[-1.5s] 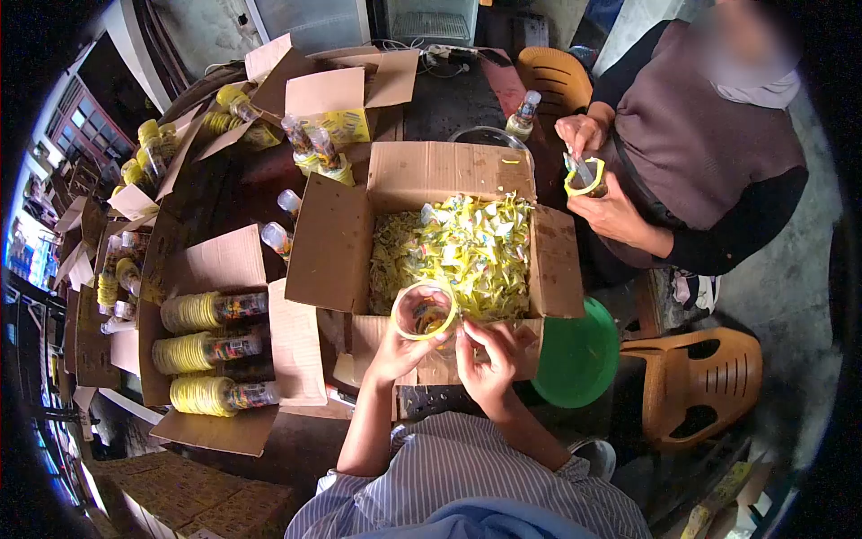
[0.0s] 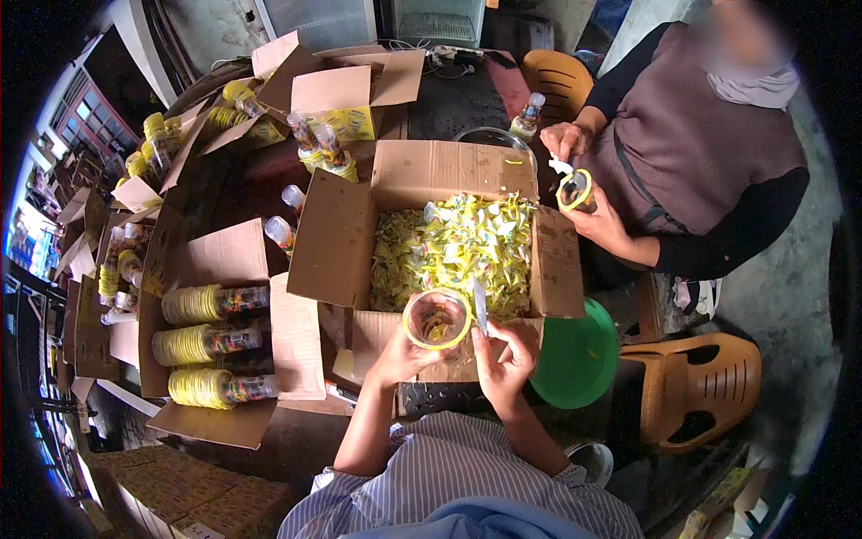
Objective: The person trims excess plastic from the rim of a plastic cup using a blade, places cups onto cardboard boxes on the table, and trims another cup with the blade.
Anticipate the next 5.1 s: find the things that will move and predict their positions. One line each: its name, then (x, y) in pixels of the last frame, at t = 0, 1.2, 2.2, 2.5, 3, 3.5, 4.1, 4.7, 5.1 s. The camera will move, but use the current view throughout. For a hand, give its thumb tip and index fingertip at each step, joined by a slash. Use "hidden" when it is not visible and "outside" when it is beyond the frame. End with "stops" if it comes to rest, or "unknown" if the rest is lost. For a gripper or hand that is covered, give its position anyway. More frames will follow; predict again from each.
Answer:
clear plastic cup with yellow rim: (436, 321) (440, 324) (444, 340) (445, 337) (452, 333) (451, 333) (446, 331) (444, 331) (439, 320)
flat metal blade: (481, 307) (476, 322) (482, 320) (488, 324) (495, 310) (487, 312) (497, 301) (478, 315) (474, 317)
left hand: (458, 352)/(445, 301) (459, 351)/(445, 306) (462, 369)/(452, 317) (464, 366)/(452, 313) (471, 364)/(460, 310) (473, 367)/(464, 310) (463, 365)/(450, 304) (457, 365)/(445, 307) (456, 352)/(446, 297)
right hand: (477, 331)/(487, 325) (480, 338)/(482, 331) (483, 344)/(491, 340) (486, 347)/(496, 345) (491, 335)/(501, 332) (491, 337)/(500, 332) (499, 320)/(506, 315) (481, 327)/(484, 319) (478, 326)/(484, 319)

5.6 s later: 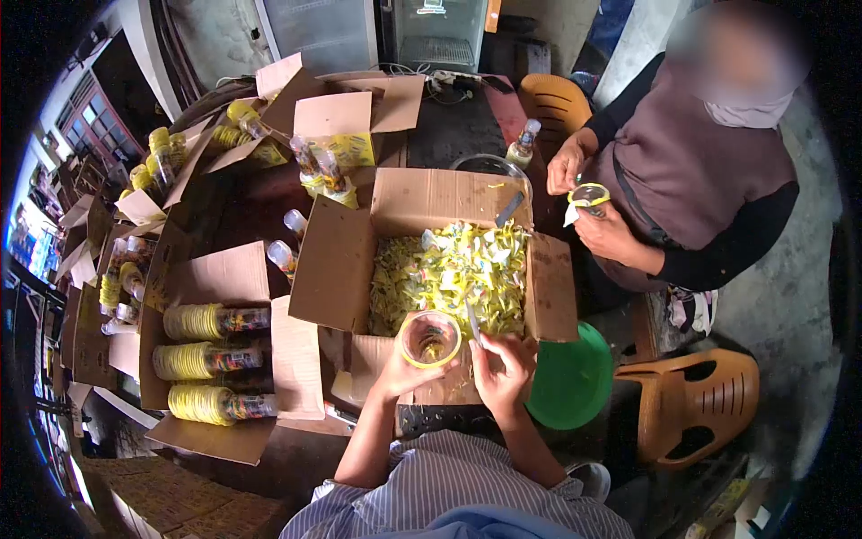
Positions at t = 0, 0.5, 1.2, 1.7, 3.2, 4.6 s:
flat metal blade: (473, 323) (454, 334) (454, 347) (454, 352) (469, 345) (470, 344)
left hand: (455, 367)/(440, 321) (445, 380)/(434, 326) (443, 381)/(431, 324) (450, 378)/(439, 325) (449, 388)/(440, 323) (454, 377)/(448, 330)
right hand: (475, 343)/(482, 339) (466, 344)/(463, 334) (476, 361)/(468, 359) (469, 366)/(464, 365) (470, 357)/(476, 355) (471, 351)/(473, 349)

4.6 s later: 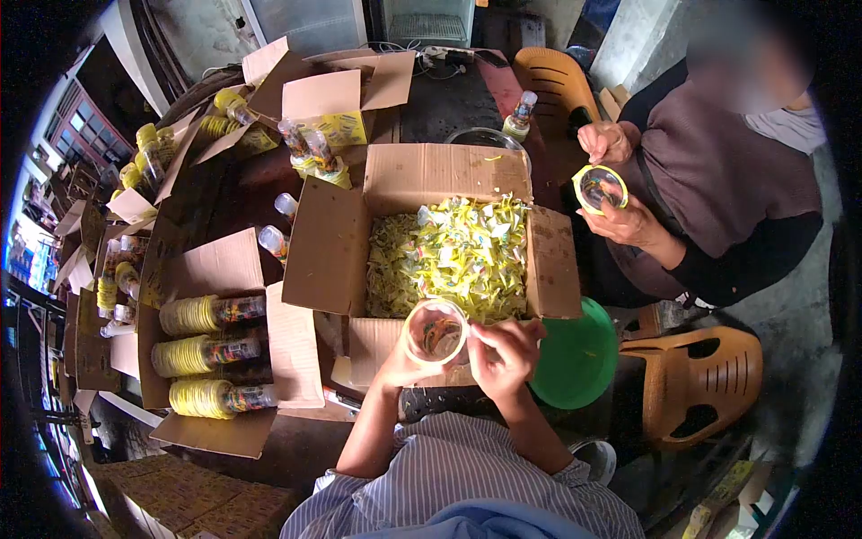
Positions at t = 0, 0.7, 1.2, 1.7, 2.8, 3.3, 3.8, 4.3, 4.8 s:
clear plastic cup with yellow rim: (436, 334) (443, 340) (441, 332) (445, 339) (445, 338) (441, 362) (432, 348) stops
flat metal blade: (470, 325) (474, 312) (473, 326) (477, 322) (476, 325) (496, 294) (447, 329) (454, 344) (479, 296)
left hand: (455, 360)/(447, 310) (461, 369)/(452, 313) (461, 363)/(448, 303) (461, 372)/(454, 313) (460, 368)/(455, 311) (426, 377)/(462, 339) (437, 381)/(435, 320) (443, 386)/(442, 317) (436, 395)/(439, 318)
right hand: (471, 332)/(473, 330) (476, 328)/(480, 321) (472, 345)/(481, 344) (482, 332)/(487, 326) (479, 337)/(485, 328) (498, 320)/(507, 310) (481, 350)/(474, 344) (492, 348)/(484, 353) (485, 314)/(493, 308)

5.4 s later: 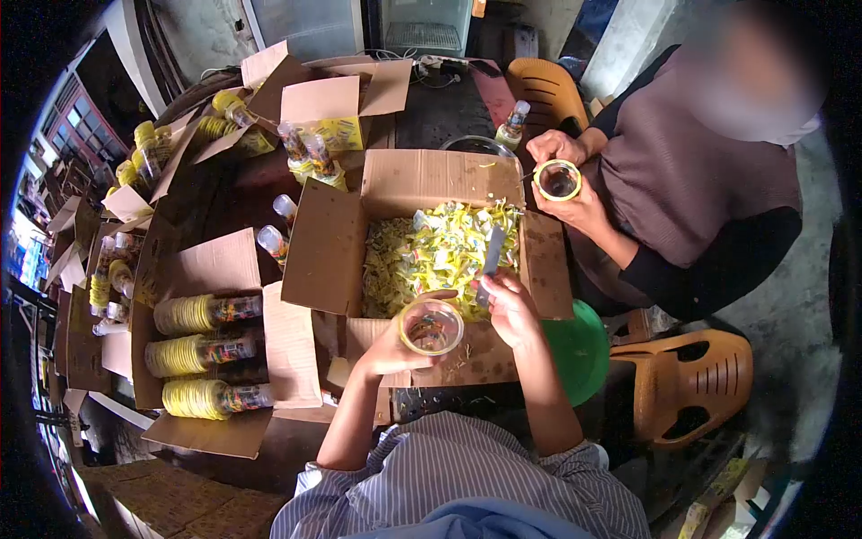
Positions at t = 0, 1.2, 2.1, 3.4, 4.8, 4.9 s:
clear plastic cup with yellow rim: (431, 327) (375, 286) (272, 242) stops
flat metal blade: (492, 260) (475, 283) (419, 301) (434, 304) (430, 293) (430, 293)
clear plastic cup with yellow rim: (285, 208) (285, 208) hidden (274, 187) (308, 220) (307, 219)
left hand: (442, 364)/(448, 311) (346, 279)/(362, 250) (250, 250)/(249, 228) (282, 191)/(278, 174) (315, 242)/(309, 218) (316, 241)/(314, 214)
right hand: (485, 279)/(484, 272) (470, 306)/(477, 297) (414, 323)/(415, 320) (423, 325)/(431, 317) (420, 313)/(428, 305) (418, 315)/(427, 307)

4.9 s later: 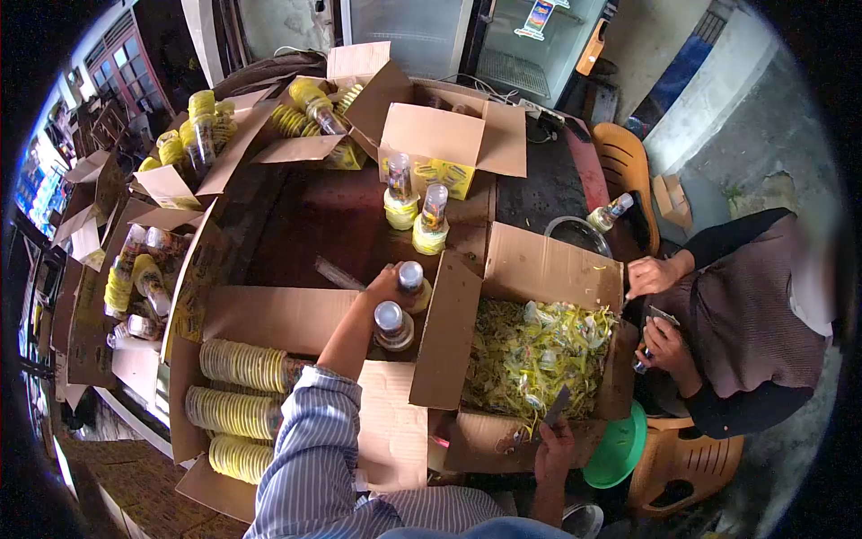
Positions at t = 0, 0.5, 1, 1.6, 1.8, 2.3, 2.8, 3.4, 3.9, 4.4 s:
flat metal blade: (556, 408) (556, 412) (562, 406) (618, 419) (615, 433) (624, 438) (598, 444) (618, 447) hidden hidden
clear plastic cup with yellow rim: (411, 280) (412, 268) (376, 222) (553, 399) (537, 407) (518, 422) (528, 440) (523, 435) (531, 445) (555, 450)
left hand: (413, 305)/(412, 271) (415, 294)/(408, 269) (409, 268)/(407, 232) (564, 416)/(567, 367) (542, 422)/(542, 376) (515, 422)/(525, 388) (532, 433)/(523, 414) (533, 440)/(516, 410) (538, 451)/(517, 421) (559, 460)/(543, 428)
right hand: (543, 427)/(551, 420) (544, 429)/(553, 425) (548, 428)/(556, 419) (610, 433)/(617, 425) (612, 444)/(616, 433) (623, 453)/(628, 438) (590, 447)/(598, 438) (621, 455)/(633, 443) (588, 430)/(590, 421) (620, 446)/(626, 433)

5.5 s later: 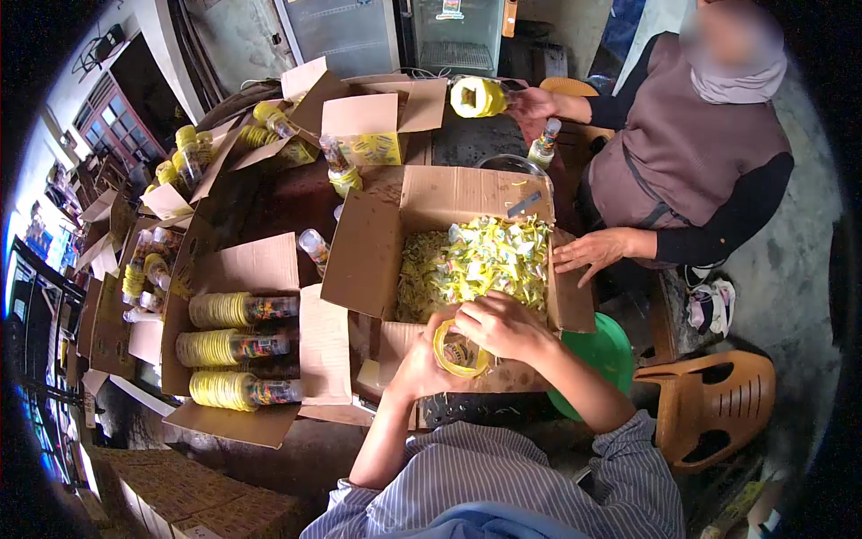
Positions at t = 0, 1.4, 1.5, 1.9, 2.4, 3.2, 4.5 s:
clear plastic cup with yellow rim: (461, 350) (426, 324) (426, 321) (443, 329) (448, 338) (413, 334) (448, 326)
left hand: (476, 369)/(458, 308) (448, 337)/(415, 303) (449, 338)/(414, 300) (456, 348)/(423, 298) (460, 362)/(452, 328) (443, 338)/(410, 310) (463, 347)/(451, 313)
right hand: (459, 334)/(468, 327) (453, 258)/(456, 249) (447, 269)/(456, 256) (438, 314)/(447, 304) (442, 316)/(451, 312) (475, 247)/(471, 246) (441, 303)/(449, 298)

